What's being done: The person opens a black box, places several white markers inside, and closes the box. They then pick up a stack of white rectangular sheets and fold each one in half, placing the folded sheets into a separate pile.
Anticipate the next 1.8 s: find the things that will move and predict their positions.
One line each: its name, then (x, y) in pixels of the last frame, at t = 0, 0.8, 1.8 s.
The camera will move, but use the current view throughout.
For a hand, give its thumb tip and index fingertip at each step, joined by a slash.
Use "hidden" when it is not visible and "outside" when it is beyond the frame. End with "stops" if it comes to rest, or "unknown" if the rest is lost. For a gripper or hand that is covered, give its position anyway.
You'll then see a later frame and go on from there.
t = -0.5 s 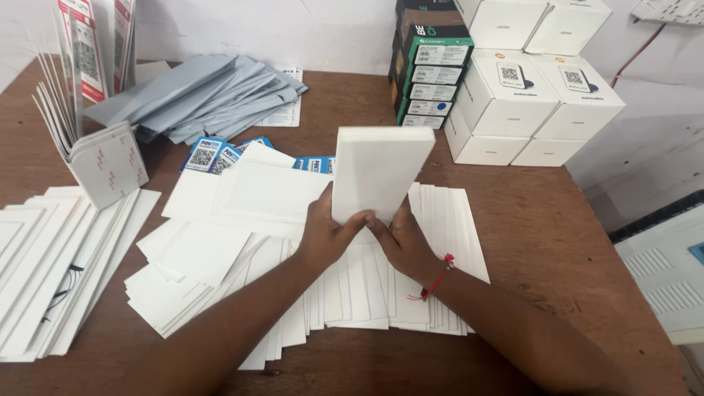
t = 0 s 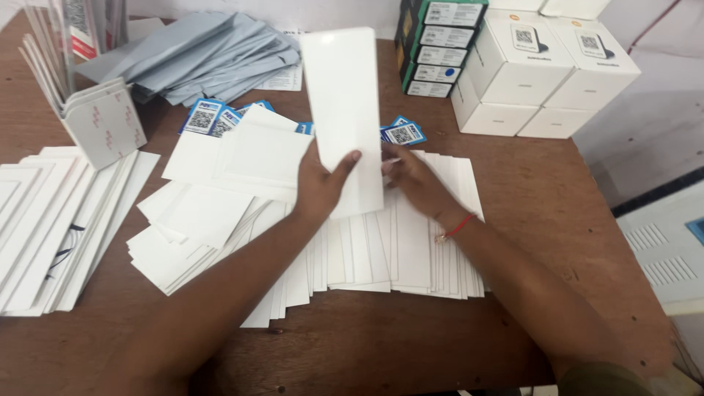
right hand: (384, 166)/(380, 149) (477, 192)/(472, 189) (457, 196)/(450, 192)

